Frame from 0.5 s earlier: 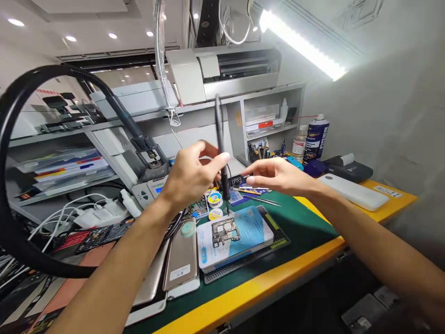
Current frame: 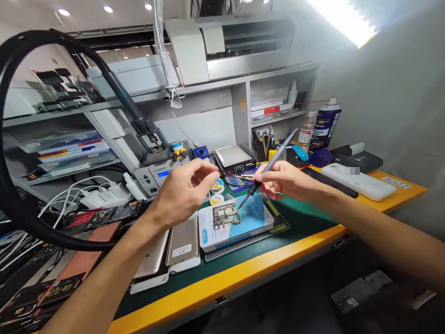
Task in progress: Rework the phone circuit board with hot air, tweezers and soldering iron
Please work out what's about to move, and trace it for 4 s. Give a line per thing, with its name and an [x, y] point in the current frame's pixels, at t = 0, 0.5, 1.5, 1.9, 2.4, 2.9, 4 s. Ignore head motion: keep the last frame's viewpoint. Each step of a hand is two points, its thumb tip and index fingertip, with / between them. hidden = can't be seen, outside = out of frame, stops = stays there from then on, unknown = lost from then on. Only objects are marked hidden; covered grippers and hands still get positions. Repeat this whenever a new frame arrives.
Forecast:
dark gray soldering iron: [268, 168] [262, 186] [264, 190] [261, 191] [263, 191] [260, 190] [259, 191]
left hand: [225, 173]/[218, 174] [214, 230]/[216, 204] [210, 226]/[214, 205] stops
right hand: [249, 175]/[252, 183] [252, 195]/[255, 196] [254, 201]/[257, 200] [254, 198]/[257, 198] [251, 204]/[257, 200] stops

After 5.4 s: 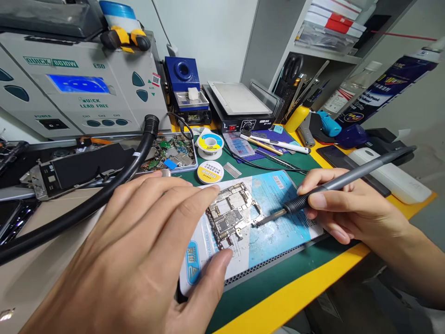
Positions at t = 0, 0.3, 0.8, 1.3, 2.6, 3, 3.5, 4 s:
left hand: [211, 237]/[219, 197] [215, 239]/[226, 199] [231, 246]/[241, 205] [212, 236]/[220, 198] [216, 239]/[219, 200] [212, 241]/[217, 199] [211, 240]/[220, 199] [210, 238]/[220, 199]

